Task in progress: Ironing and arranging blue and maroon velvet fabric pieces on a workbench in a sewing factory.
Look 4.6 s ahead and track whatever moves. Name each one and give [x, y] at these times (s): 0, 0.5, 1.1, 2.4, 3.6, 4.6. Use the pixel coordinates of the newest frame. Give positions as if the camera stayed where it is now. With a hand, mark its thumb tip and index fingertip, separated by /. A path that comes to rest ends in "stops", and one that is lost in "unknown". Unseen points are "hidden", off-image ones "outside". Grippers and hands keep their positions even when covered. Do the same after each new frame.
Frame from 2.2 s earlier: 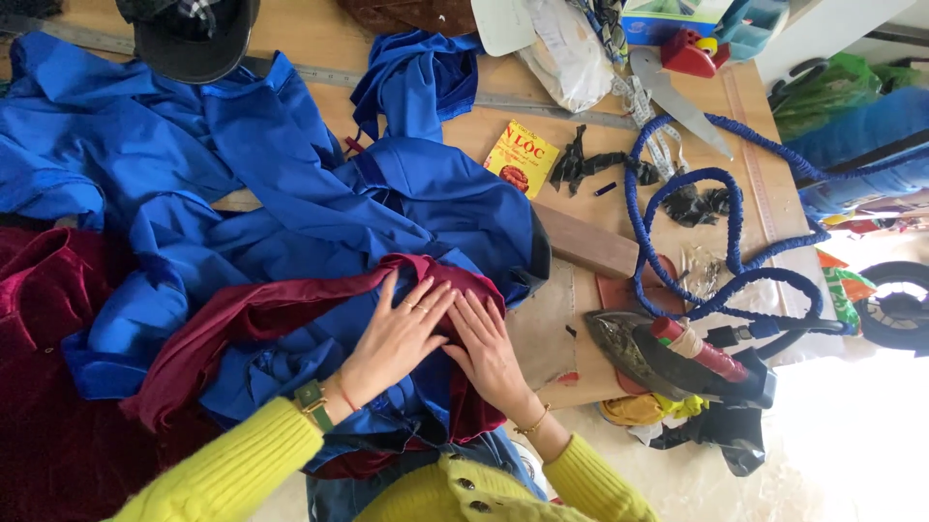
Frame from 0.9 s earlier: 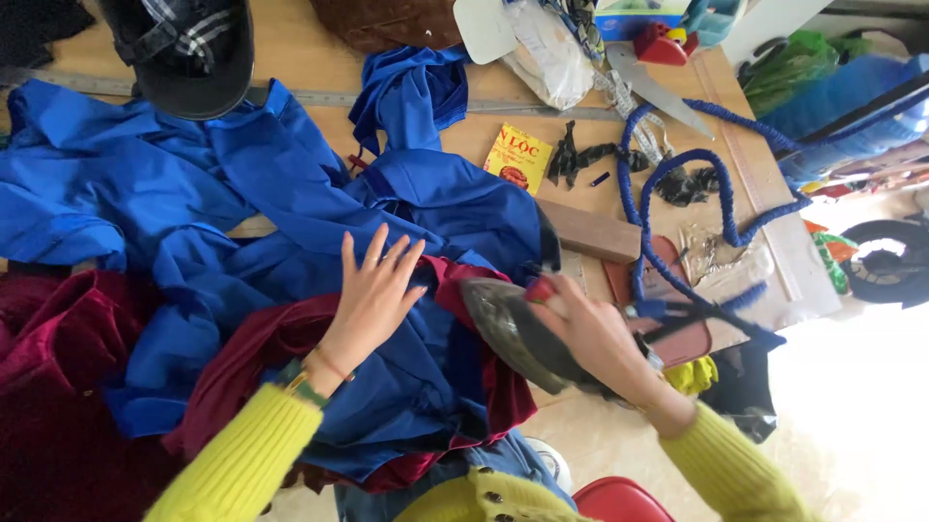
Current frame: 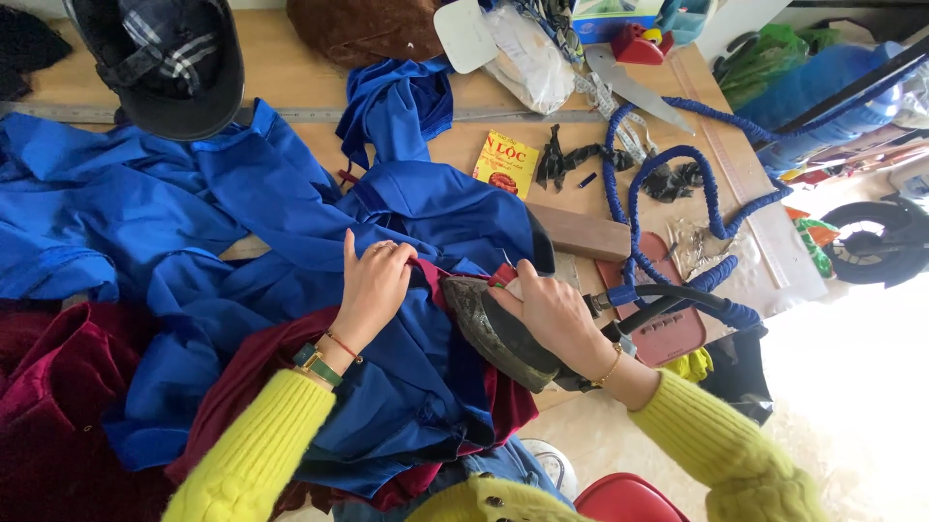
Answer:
steam iron with red handle: [508, 334] [515, 328] [522, 326] [561, 344] [683, 310] [697, 329]
blue velvet garment: [305, 249] [305, 249] [305, 249] [305, 249] [305, 249] [354, 272]
long maroon velvet strip: [290, 336] [296, 328] [300, 332] [320, 333] [362, 311] [185, 272]
left hand: [409, 265]/[413, 260] [412, 264]/[413, 260] [411, 266]/[410, 261] [458, 323]/[469, 296] [456, 271]/[460, 280] [461, 433]/[470, 416]
right hand: [491, 294]/[517, 281] [492, 291]/[515, 276] [492, 293]/[515, 276] [553, 320]/[561, 298] [665, 284]/[669, 261] [540, 287]/[528, 271]

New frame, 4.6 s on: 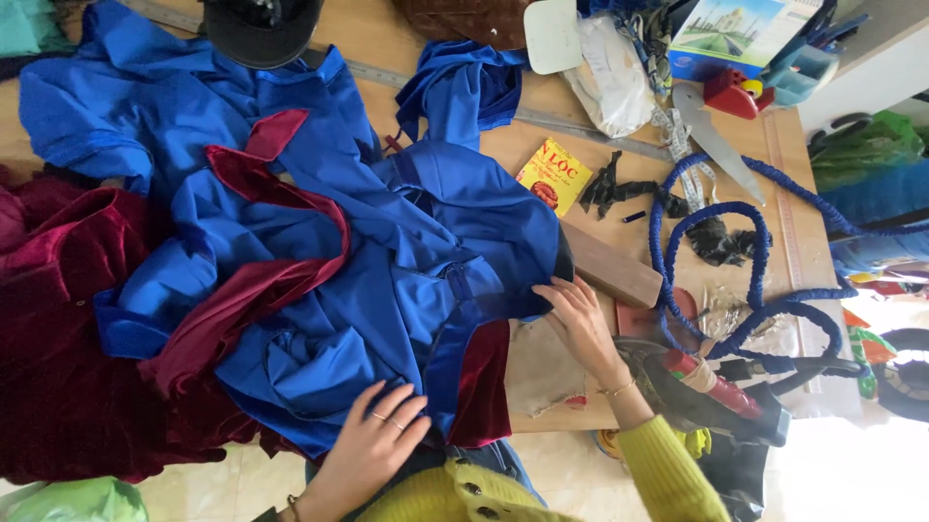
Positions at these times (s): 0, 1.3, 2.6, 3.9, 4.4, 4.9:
blue velvet garment: [370, 239] [282, 222] [182, 163] [322, 217] [322, 209] [333, 225]
left hand: [416, 429]/[430, 415] [454, 288]/[450, 276] [337, 179]/[340, 188] [366, 376]/[384, 328] [325, 305]/[328, 300] [393, 390]/[395, 363]
right hand: [545, 310]/[538, 290] [461, 295]/[453, 261] [500, 168]/[486, 153] [422, 379]/[429, 315] [404, 395]/[392, 337] [405, 393]/[395, 338]

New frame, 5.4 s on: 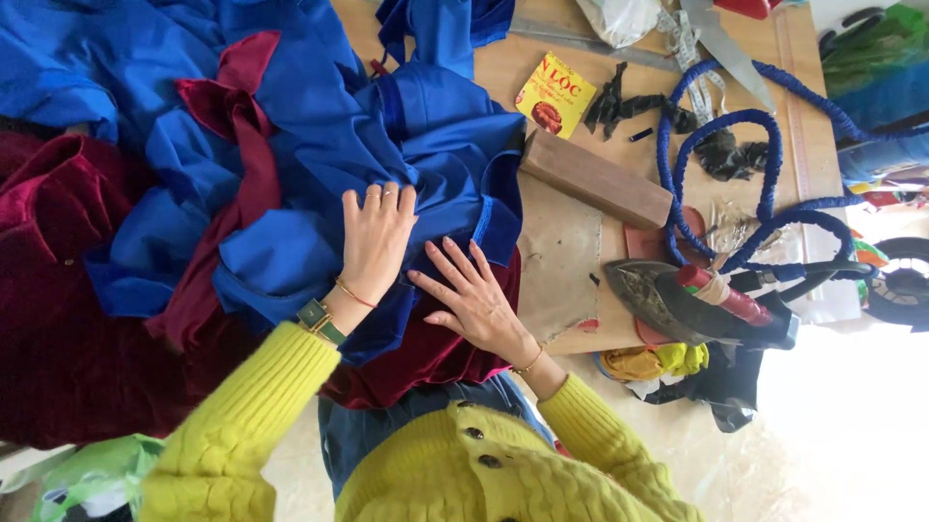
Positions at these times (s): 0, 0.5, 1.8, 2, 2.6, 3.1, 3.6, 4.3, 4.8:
blue velvet garment: [334, 152] [307, 144] stops
long maroon velvet strip: [254, 167] [254, 167] [254, 167] [254, 167] [254, 167] [260, 187] [223, 127] [291, 182] [311, 204]
left hand: [416, 219]/[406, 201] [433, 295]/[442, 259] [149, 163]/[148, 157] [208, 165]/[166, 173] [64, 260]/[63, 246] [223, 226]/[221, 217] [211, 175]/[170, 136] [264, 223]/[230, 165] [225, 189]/[255, 182]
right hand: [423, 328]/[410, 272] [476, 286]/[473, 244] [471, 289]/[476, 241] [475, 290]/[482, 244] [449, 289]/[453, 244] [286, 159]/[243, 150] [237, 108]/[228, 102] [323, 116]/[330, 133] [431, 270]/[429, 254]

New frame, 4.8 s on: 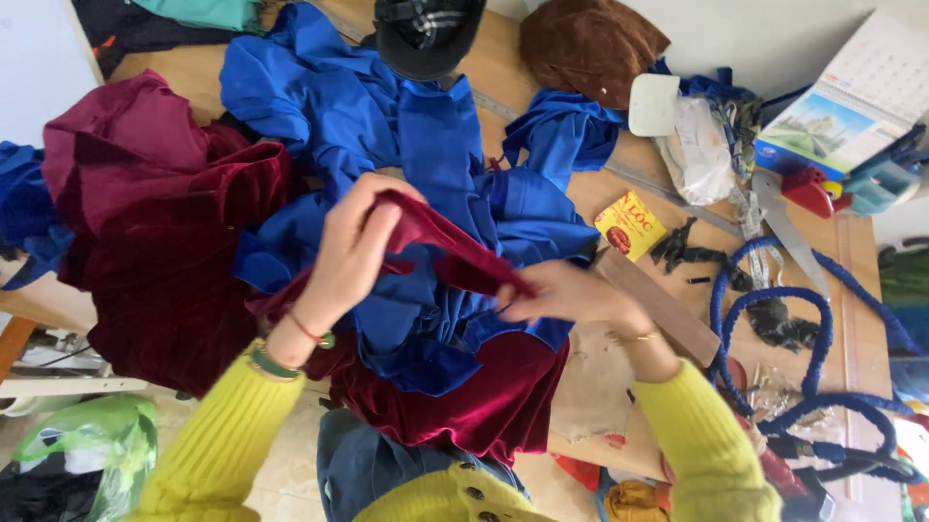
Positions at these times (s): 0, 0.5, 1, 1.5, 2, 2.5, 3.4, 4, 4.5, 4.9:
steam iron with red handle: [778, 479] [778, 479] [778, 479] [778, 479] [778, 479] [778, 479] [721, 440] [597, 369] [547, 338] [542, 339]
long maroon velvet strip: [436, 239] [458, 304] [435, 298] [427, 308] [404, 283] [385, 281] [412, 301] stops
left hand: [403, 207]/[423, 208] [453, 307]/[449, 299] [569, 321]/[570, 317] [493, 411]/[475, 413] [484, 339]/[471, 333] [463, 310]/[473, 290] [472, 405]/[486, 346] [471, 401]/[481, 348] [476, 424]/[487, 373] [479, 426]/[492, 390]
right hand: [507, 321]/[507, 309] [603, 317]/[602, 305] [609, 321]/[603, 316] [600, 401]/[592, 409] [568, 306]/[563, 300] [570, 296]/[567, 287] [713, 437]/[745, 403] [603, 384]/[617, 352] [538, 357]/[566, 330] [534, 355]/[562, 327]

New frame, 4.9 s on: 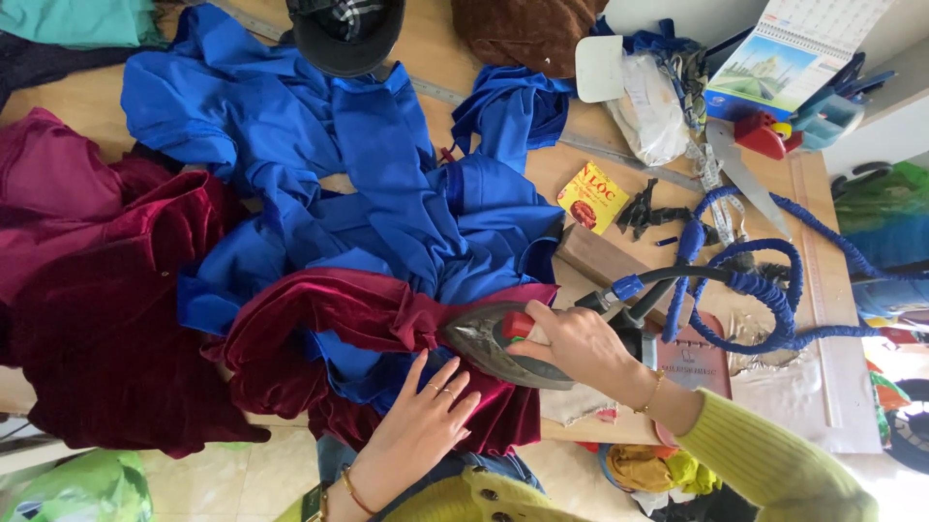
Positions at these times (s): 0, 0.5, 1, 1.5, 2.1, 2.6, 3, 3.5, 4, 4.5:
steam iron with red handle: [517, 342] [521, 343] [526, 343] [528, 343] [552, 357] [682, 403] [699, 396] [724, 407] stops
long maroon velvet strip: [380, 312] [380, 312] [380, 312] [380, 312] [380, 312] [380, 312] [380, 312] [389, 318] [274, 312] [299, 260]
left hand: [469, 434]/[477, 394] [472, 434]/[482, 396] [478, 434]/[487, 406] [480, 438]/[487, 420] [486, 414]/[492, 392] [518, 416]/[534, 358] [508, 401]/[516, 342] [502, 349]/[502, 360] [408, 253]/[391, 213] [483, 385]/[474, 330]
right hand: [513, 353]/[538, 319] [514, 353]/[540, 323] [513, 356]/[541, 323] [513, 353]/[543, 325] [537, 372]/[562, 336] [679, 396]/[679, 385] [714, 380]/[714, 376] [646, 359]/[641, 339] [528, 380]/[527, 331] [496, 358]/[503, 311]

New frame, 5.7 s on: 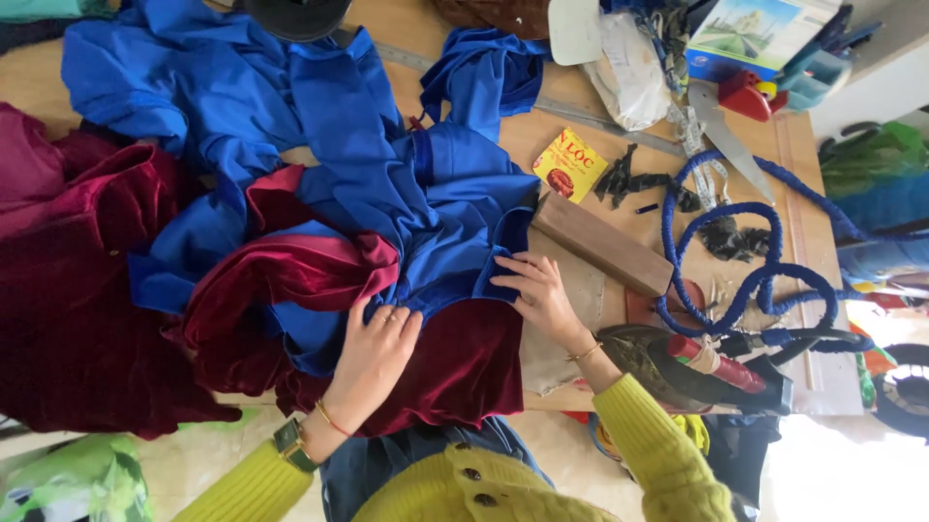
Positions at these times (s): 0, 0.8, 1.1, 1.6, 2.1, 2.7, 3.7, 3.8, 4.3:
blue velvet garment: [363, 186] [359, 173] [351, 165] [369, 193] [364, 184] [383, 197] stops
left hand: [410, 329]/[417, 315] [401, 274]/[402, 257] [398, 234]/[397, 228] [444, 344]/[429, 323] [428, 291]/[417, 262] [438, 324]/[450, 303] [472, 309]/[464, 290] [473, 306]/[465, 290] [470, 292]/[463, 290]
right hand: [506, 289]/[491, 278] [484, 245]/[476, 236] [501, 202]/[502, 185] [528, 266]/[520, 266] [517, 266]/[525, 264] [499, 305]/[513, 285] [480, 294]/[489, 291] [481, 292]/[490, 289] [489, 331]/[490, 298]

